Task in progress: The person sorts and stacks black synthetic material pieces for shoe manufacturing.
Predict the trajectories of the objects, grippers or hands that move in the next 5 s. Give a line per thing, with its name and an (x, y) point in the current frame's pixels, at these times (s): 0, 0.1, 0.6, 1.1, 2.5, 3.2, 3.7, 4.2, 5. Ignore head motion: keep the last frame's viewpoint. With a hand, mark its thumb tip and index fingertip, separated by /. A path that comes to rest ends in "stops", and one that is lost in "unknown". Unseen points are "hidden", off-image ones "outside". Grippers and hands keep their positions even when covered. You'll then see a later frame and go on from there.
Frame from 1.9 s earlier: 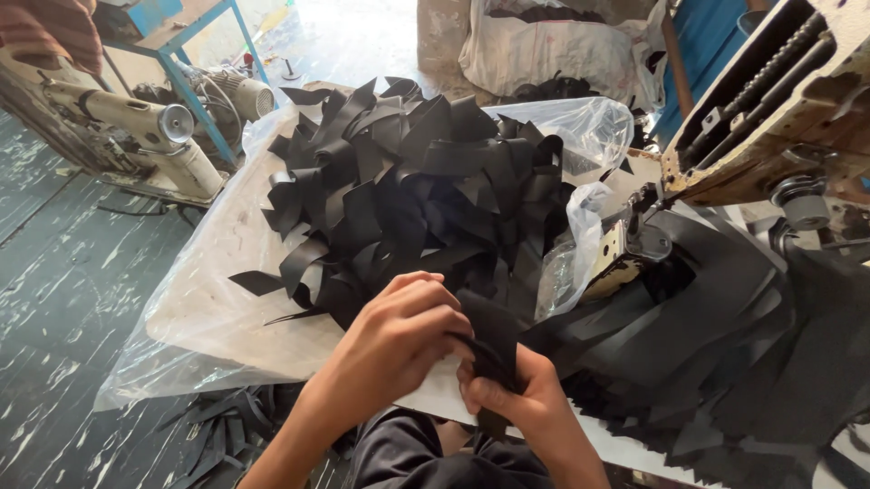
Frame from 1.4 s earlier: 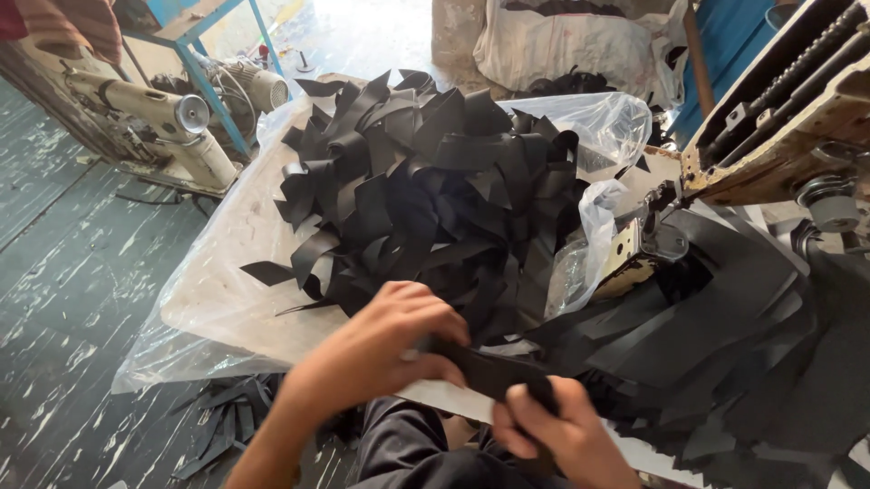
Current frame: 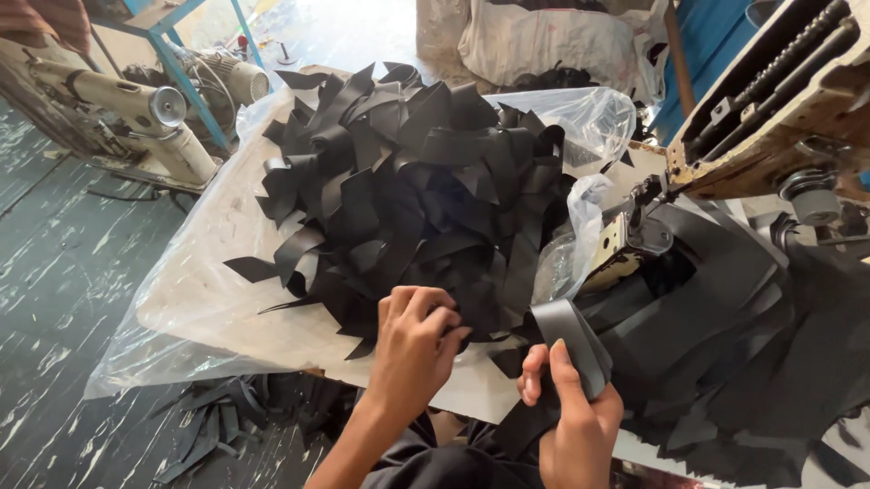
stack of black material strips: (568, 350) (569, 347) (532, 343) (531, 349) (597, 295) (520, 351) (595, 329) (574, 328) (508, 339)
black material strip: (465, 302) (465, 297) (471, 323) (503, 328) hidden hidden hidden hidden hidden
left hand: (464, 329)/(455, 321) (463, 316)/(449, 300) (482, 354)/(468, 281) (504, 436)/(534, 327) (492, 356)/(464, 348) (493, 368)/(450, 369) (389, 249)/(394, 247) (450, 329)/(454, 309) outside/(487, 472)
right hand: (563, 346)/(544, 351) (561, 341)/(534, 353) (497, 352)/(495, 357) (527, 376)/(506, 373) (598, 292)/(566, 277) (506, 307)/(462, 317) (652, 335)/(602, 371) (555, 330)/(537, 335) (559, 332)/(492, 357)

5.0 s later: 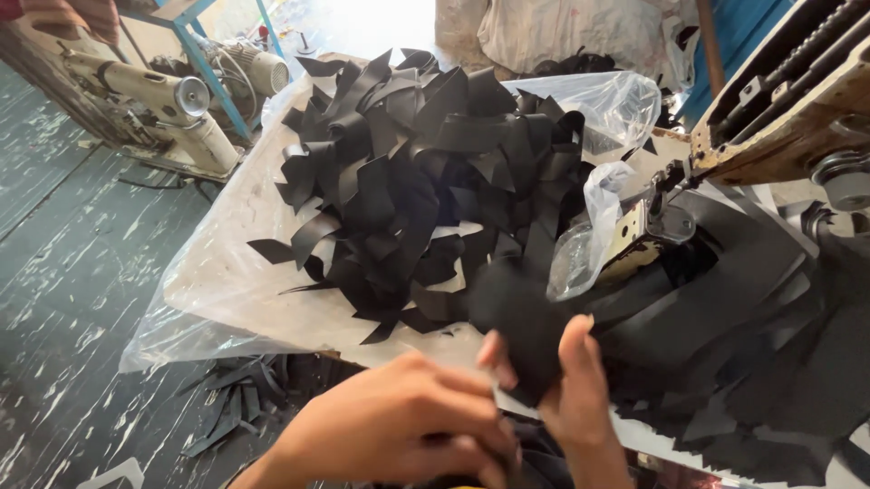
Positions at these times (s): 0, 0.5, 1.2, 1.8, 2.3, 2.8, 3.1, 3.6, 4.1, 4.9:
stack of black material strips: (523, 326) (572, 322) (509, 313) (561, 338) (552, 333) (536, 334) (536, 341) (563, 311) (542, 314) (590, 307)
left hand: (484, 472)/(501, 454) (421, 268)/(426, 250) (462, 293)/(460, 266) (414, 244)/(388, 205) (464, 268)/(482, 242) (449, 225)/(455, 216) (511, 339)/(528, 314) (409, 232)/(396, 208) (509, 369)/(526, 358) (394, 226)/(362, 213)
right hand: (576, 319)/(507, 344) (578, 325)/(561, 346) (514, 305)/(489, 304) (621, 296)/(558, 349) (587, 302)/(551, 308) (562, 305)/(519, 309) (570, 302)/(523, 306) (588, 319)/(546, 325) (561, 338)/(534, 326) (585, 313)/(580, 317)

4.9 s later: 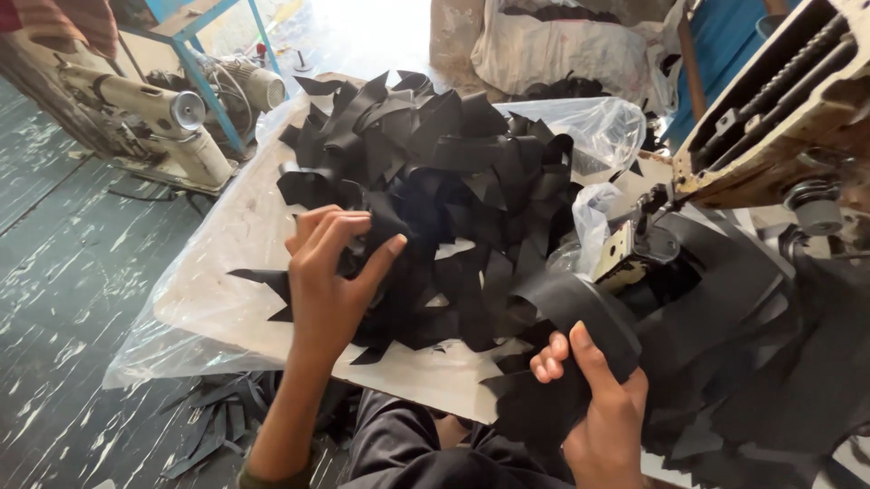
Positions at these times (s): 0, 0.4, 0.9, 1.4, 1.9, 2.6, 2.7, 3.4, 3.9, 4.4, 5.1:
stack of black material strips: (585, 326) (555, 330) (557, 332) (572, 319) (578, 331) (529, 333) (560, 326) (562, 343) (546, 340) (533, 336) (743, 350)
left hand: (397, 241)/(366, 229) (435, 242)/(432, 214) (480, 359)/(495, 328) (531, 411)/(529, 328) (396, 257)/(384, 216) (437, 319)/(454, 269) (398, 282)/(408, 238) (360, 261)/(362, 238) (518, 389)/(526, 340) (466, 344)/(455, 259) (598, 480)/(632, 404)
right hand: (580, 332)/(575, 336) (554, 331)/(527, 337) (597, 353)/(536, 324) (582, 336)/(549, 326) (588, 325)/(555, 329) (499, 344)/(488, 340) (535, 330)/(524, 329) (592, 312)/(564, 332) (561, 313)/(544, 335) (552, 314)/(510, 321) (750, 438)/(715, 357)

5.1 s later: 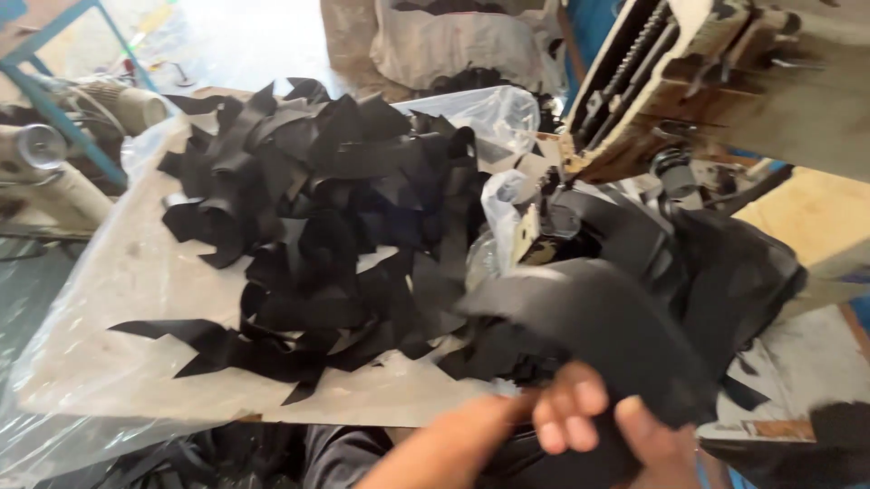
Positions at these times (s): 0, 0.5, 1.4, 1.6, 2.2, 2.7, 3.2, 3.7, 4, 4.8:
stack of black material strips: (605, 333) (758, 302) (718, 289) (717, 290) (671, 306) stops
stack of black material strips: hidden hidden hidden hidden hidden hidden (324, 311) (476, 333) (462, 348) (423, 351)
left hand: (516, 476)/(535, 393) (693, 366)/(678, 307) (668, 369)/(668, 308) (629, 420)/(635, 383) (71, 386)/outside (279, 330)/(265, 301) (293, 337)/(284, 299) (255, 334)/(246, 297) (288, 336)/(285, 318) (386, 335)/(364, 293)
right hand: (633, 404)/(600, 331) (811, 248)/(786, 230) (742, 214)/(765, 208) (738, 228)/(760, 223) (496, 353)/(499, 346) (430, 365)/(431, 353) (390, 363)/(385, 342) (479, 302)/(451, 321) (457, 322)/(443, 356) (410, 355)/(394, 366)

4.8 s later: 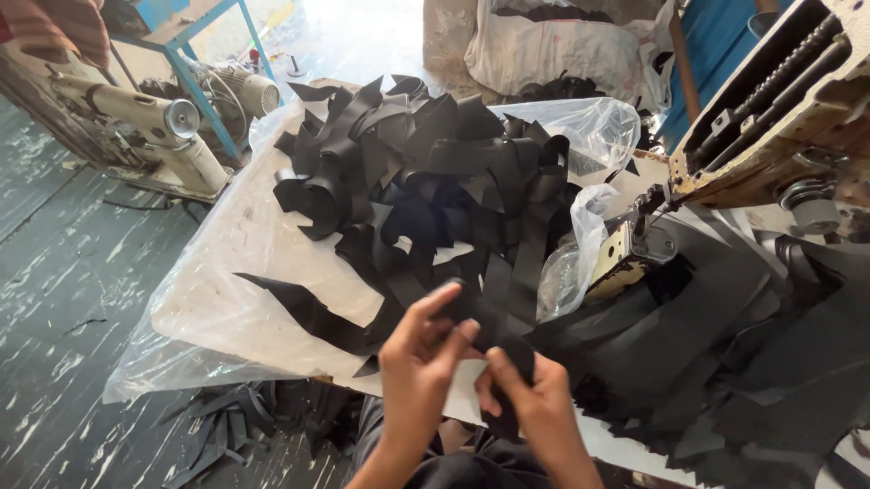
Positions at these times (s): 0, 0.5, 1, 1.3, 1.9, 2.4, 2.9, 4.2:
stack of black material strips: (506, 353) (552, 326) (547, 347) (570, 336) (528, 345) (593, 329) (561, 338) (488, 329)
left hand: (475, 330)/(458, 286) (430, 307)/(457, 297) (429, 275)/(443, 258) (415, 238)/(411, 224) (500, 320)/(510, 307) (354, 273)/(370, 227) (359, 258)/(380, 238) (460, 343)/(477, 265)
right hand: (493, 354)/(473, 362) (553, 315)/(512, 320) (540, 341)/(513, 360) (594, 333)/(553, 343) (547, 333)/(499, 337) (604, 323)/(577, 311) (580, 325)/(557, 352) (457, 355)/(468, 332)

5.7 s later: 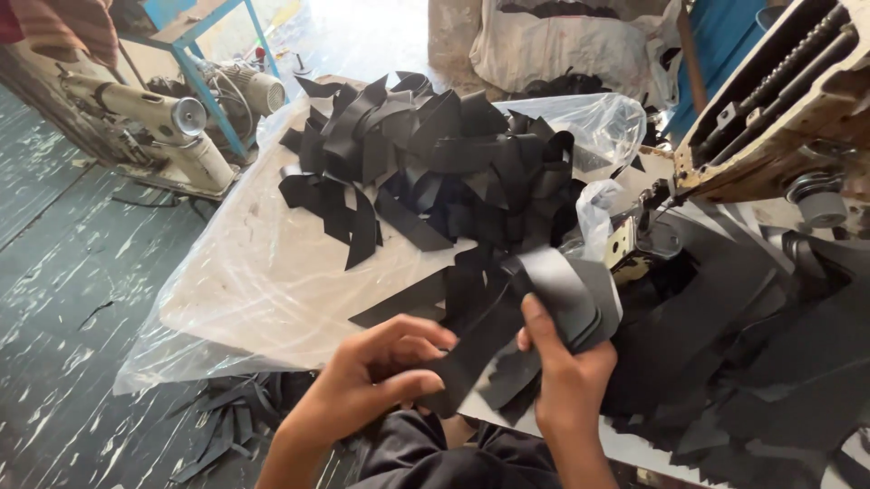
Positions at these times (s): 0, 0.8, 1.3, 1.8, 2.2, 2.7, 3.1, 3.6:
stack of black material strips: (564, 310) (578, 326) (532, 325) (586, 320) (590, 328) (556, 331) (561, 333) (501, 330)
black material strip: hidden hidden hidden (471, 289) (438, 302) (427, 300) (421, 296) (491, 310)
left hand: (439, 385)/(451, 336) (444, 288)/(423, 252) (477, 386)/(479, 282) (443, 288)/(420, 240) (419, 319)/(419, 267) (421, 294)/(401, 274) (411, 263)/(409, 256) (493, 413)/(508, 387)
right hand: (534, 307)/(536, 305) (559, 330)/(546, 332) (528, 329)/(508, 327) (567, 330)/(554, 320) (568, 330)/(558, 328) (535, 333)/(522, 341) (544, 332)/(533, 334) (512, 332)/(501, 324)

